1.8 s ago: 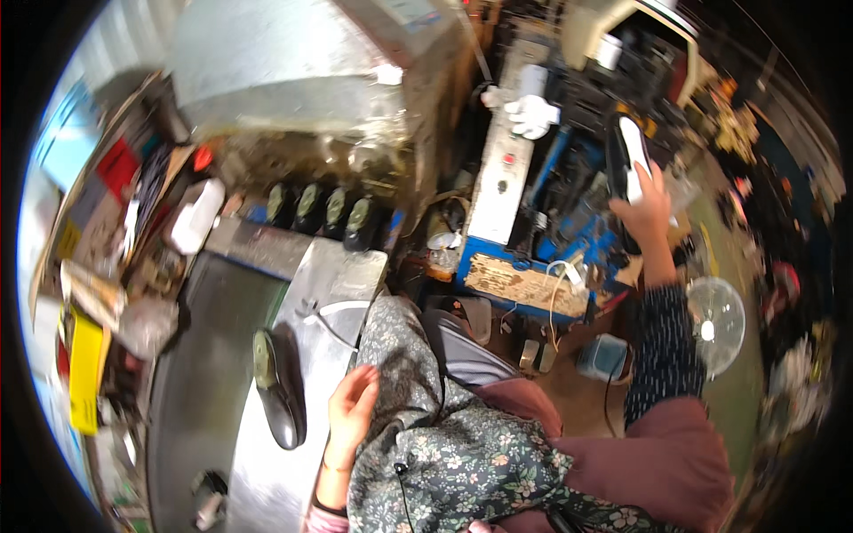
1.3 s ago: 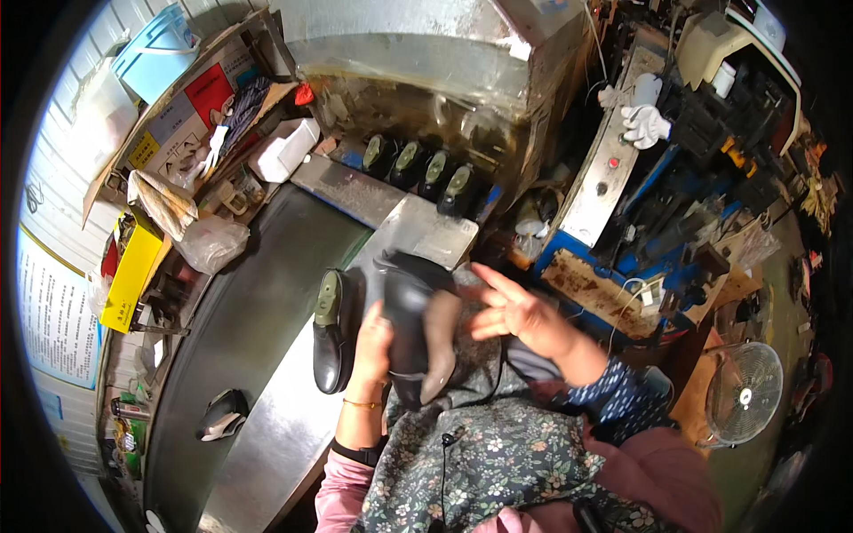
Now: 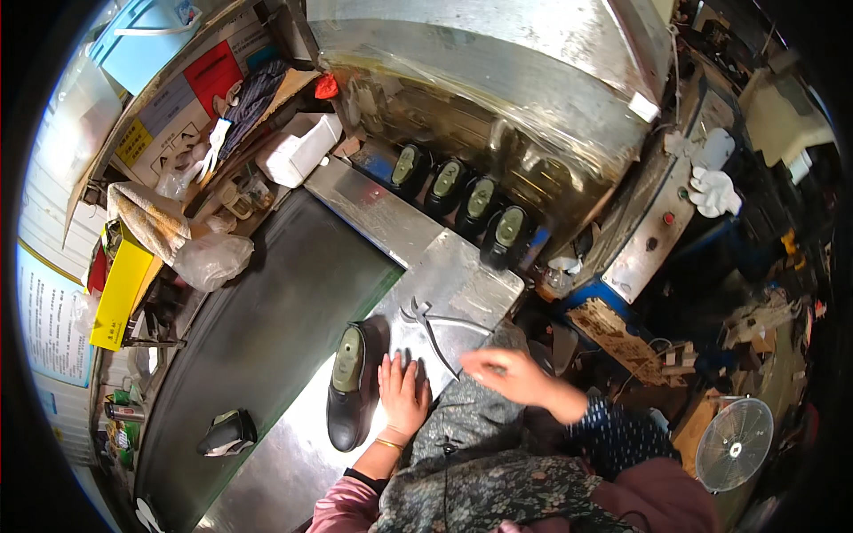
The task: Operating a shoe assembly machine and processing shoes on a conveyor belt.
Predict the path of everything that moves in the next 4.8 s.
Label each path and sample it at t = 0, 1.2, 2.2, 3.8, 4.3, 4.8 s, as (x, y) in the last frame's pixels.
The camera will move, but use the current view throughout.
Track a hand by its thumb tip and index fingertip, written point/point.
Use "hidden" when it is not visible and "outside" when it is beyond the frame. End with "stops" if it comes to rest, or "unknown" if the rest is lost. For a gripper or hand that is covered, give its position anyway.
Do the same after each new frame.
black loafer on green last: (350, 386) (791, 361) (513, 423) (797, 339) (802, 326) (788, 333)
left hand: (426, 385)/(413, 362) (502, 429)/(509, 410) (513, 402)/(489, 361) (490, 430)/(494, 418) (485, 425)/(487, 414) (275, 395)/(261, 403)
right hand: (476, 376)/(466, 359) (745, 407)/(775, 366) (504, 392)/(500, 363) (752, 330)/(773, 308) (757, 317)/(776, 296) (766, 283)/(774, 268)

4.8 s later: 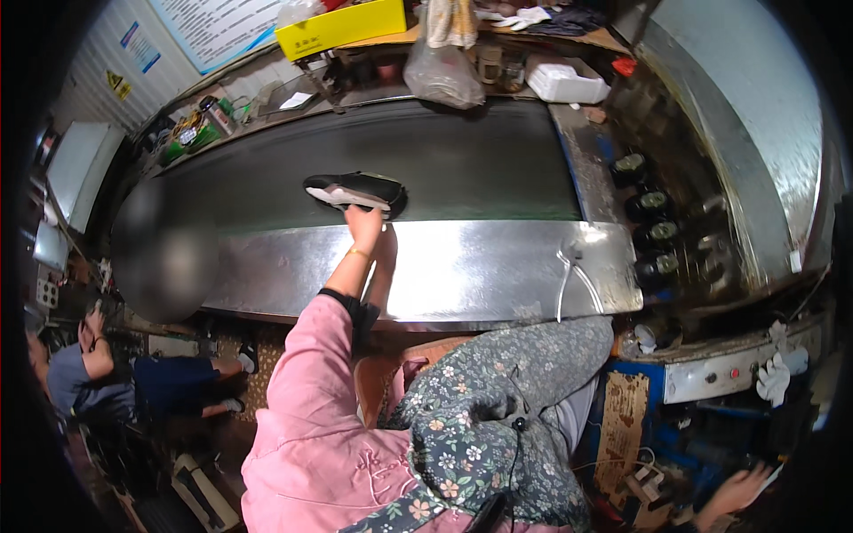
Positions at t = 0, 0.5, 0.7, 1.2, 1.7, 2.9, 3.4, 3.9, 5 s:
black loafer on green last: (760, 485) hidden hidden hidden hidden (739, 497) (739, 497) (739, 497) (748, 457)
black loafer on green last: (355, 195) (382, 176) (401, 176) (509, 386) (543, 407) (565, 365) (570, 365) (552, 310) (459, 248)
left hand: (387, 209)/(365, 205) (368, 210)/(359, 172) (407, 192)/(399, 182) (571, 309)/(578, 313) (602, 346)/(607, 325) (567, 331)/(557, 328) (543, 365)/(525, 359) (536, 348)/(541, 318) (566, 370)/(578, 358)
right hand: (750, 472)/(762, 467) (575, 432)/(577, 423) (606, 370)/(607, 360) (589, 333)/(591, 315) (598, 366)/(604, 346) (556, 381)/(576, 372) (565, 378)/(578, 371) (561, 328)/(578, 305) (708, 487)/(749, 478)

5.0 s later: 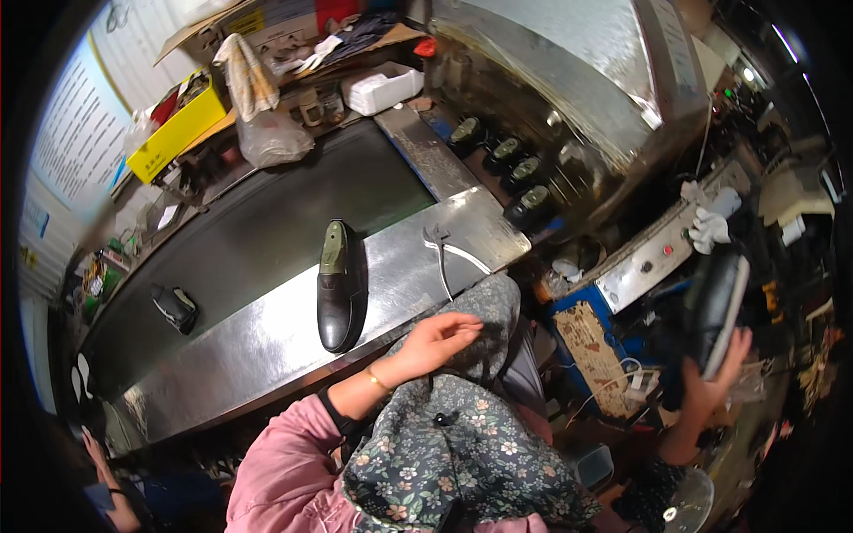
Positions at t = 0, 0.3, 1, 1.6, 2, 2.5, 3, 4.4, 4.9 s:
black loafer on green last: (717, 313) (453, 284) (484, 270) (479, 146) stops
black loafer on green last: (339, 285) (339, 285) (339, 285) (338, 269) (426, 292) (749, 344) (743, 342) (762, 327) (762, 327)
black loafer on green last: (175, 308) (175, 308) (175, 308) (175, 308) (175, 308) (175, 308) (175, 308) (175, 308) (278, 250)
left hand: (470, 338)/(479, 322) (415, 235)/(456, 239) (316, 302)/(320, 298) (355, 282)/(322, 258) (417, 285)/(406, 267) (430, 339)/(435, 334) (436, 334)/(441, 329) (261, 253)/(249, 229) (276, 260)/(288, 264)
right hand: (694, 361)/(735, 329) (478, 362)/(498, 296) (546, 263)/(518, 259) (402, 345)/(398, 338) (448, 319)/(451, 276) (725, 367)/(759, 347) (720, 354)/(747, 332) (645, 363)/(649, 352) (548, 347)/(549, 336)

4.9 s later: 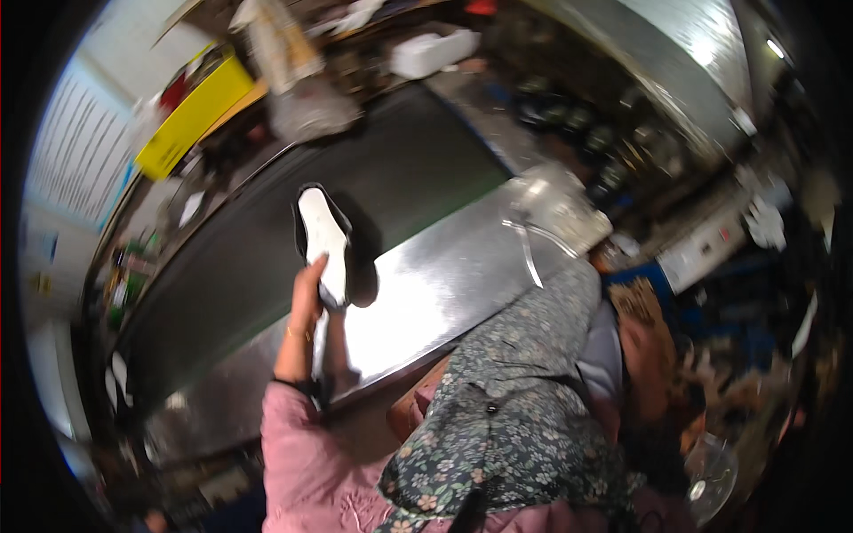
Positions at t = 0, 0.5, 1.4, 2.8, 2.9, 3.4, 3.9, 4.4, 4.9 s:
black loafer on green last: (801, 324) (801, 324) (801, 324) (801, 324) (801, 324) (801, 324) (783, 332) (568, 376) (581, 189)
black loafer on green last: (323, 243) (598, 381) (580, 357) (561, 332) (559, 329) (476, 284) (468, 292) (468, 292) (469, 284)
left hand: (322, 256)/(335, 256) (563, 287)/(569, 274) (584, 307)/(576, 284) (538, 317)/(528, 294) (526, 322)/(528, 304) (439, 345)/(456, 307) (528, 338)/(541, 325) (578, 360)/(564, 338) (471, 299)/(454, 256)
right hand: (623, 333)/(622, 321) (576, 325)/(581, 307) (585, 331)/(561, 341) (565, 326)/(570, 305) (568, 323)/(568, 305) (762, 291)/(766, 285) (774, 340)/(797, 321) (600, 376)/(591, 323) (605, 208)/(614, 188)

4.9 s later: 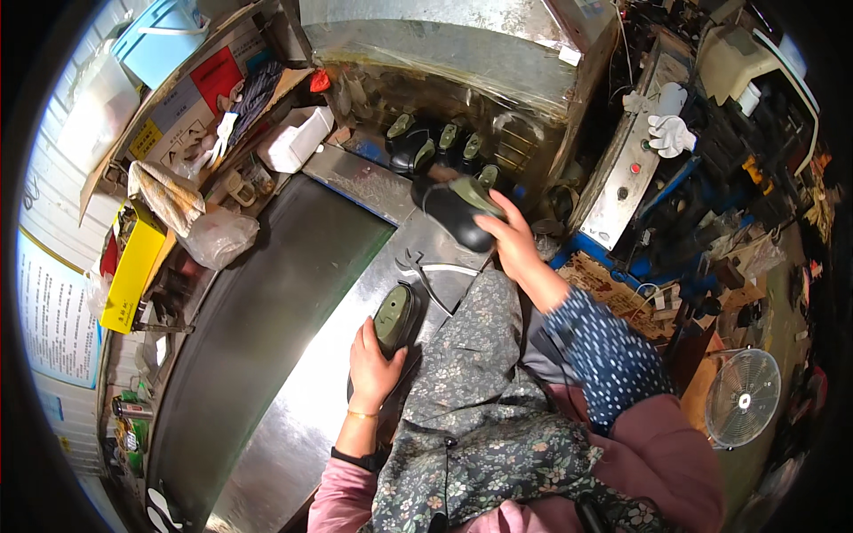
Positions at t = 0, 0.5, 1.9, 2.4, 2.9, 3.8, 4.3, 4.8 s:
black loafer on green last: (457, 211) (428, 177) stops
black loafer on green last: (388, 336) (490, 303) (746, 213) (756, 190) (723, 270) (742, 253) stops
black loafer on green last: hidden hidden (214, 435) (214, 435) (214, 435) (271, 376) (482, 348) (498, 360)
left hand: (399, 347)/(367, 318) (439, 305)/(458, 293) outside outside/(721, 496) (289, 366)/(277, 361) (297, 418)/(302, 408) (483, 333)/(473, 305) (496, 314)/(469, 280)
right hand: (480, 219)/(489, 194) (514, 338)/(504, 288) (733, 241)/(750, 215) (747, 211)/(760, 190) (730, 239)/(727, 223) (485, 300)/(473, 279) (490, 280)/(490, 265) (486, 290)/(490, 285)

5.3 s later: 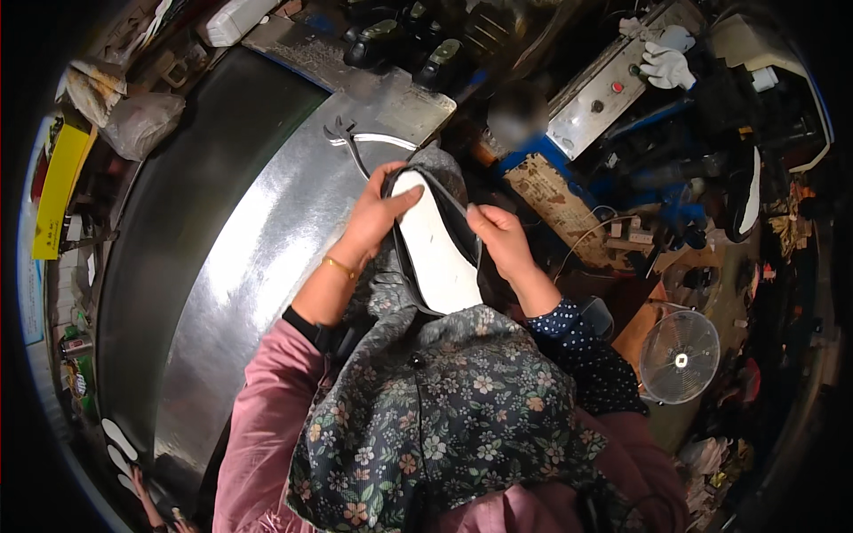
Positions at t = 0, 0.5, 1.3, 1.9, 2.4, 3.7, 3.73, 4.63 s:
black loafer on green last: (745, 193) (745, 193) (745, 193) (745, 193) (759, 206) (243, 31) (248, 17) outside
black loafer on green last: (435, 243) (445, 257) (417, 233) (405, 222) (288, 221) stops
left hand: (422, 192)/(412, 169) (432, 205)/(417, 178) (386, 217)/(382, 224) (404, 276)/(390, 242) (313, 288)/(311, 258) (228, 236)/(213, 229) (235, 238)/(219, 229) (238, 241)/(227, 235)
right hand: (470, 207)/(459, 218) (445, 238)/(449, 220) (427, 226)/(439, 209) (435, 211)/(444, 185) (718, 200)/(747, 192) (378, 58)/(355, 75) (362, 30)/(342, 49) (380, 51)/(363, 37)

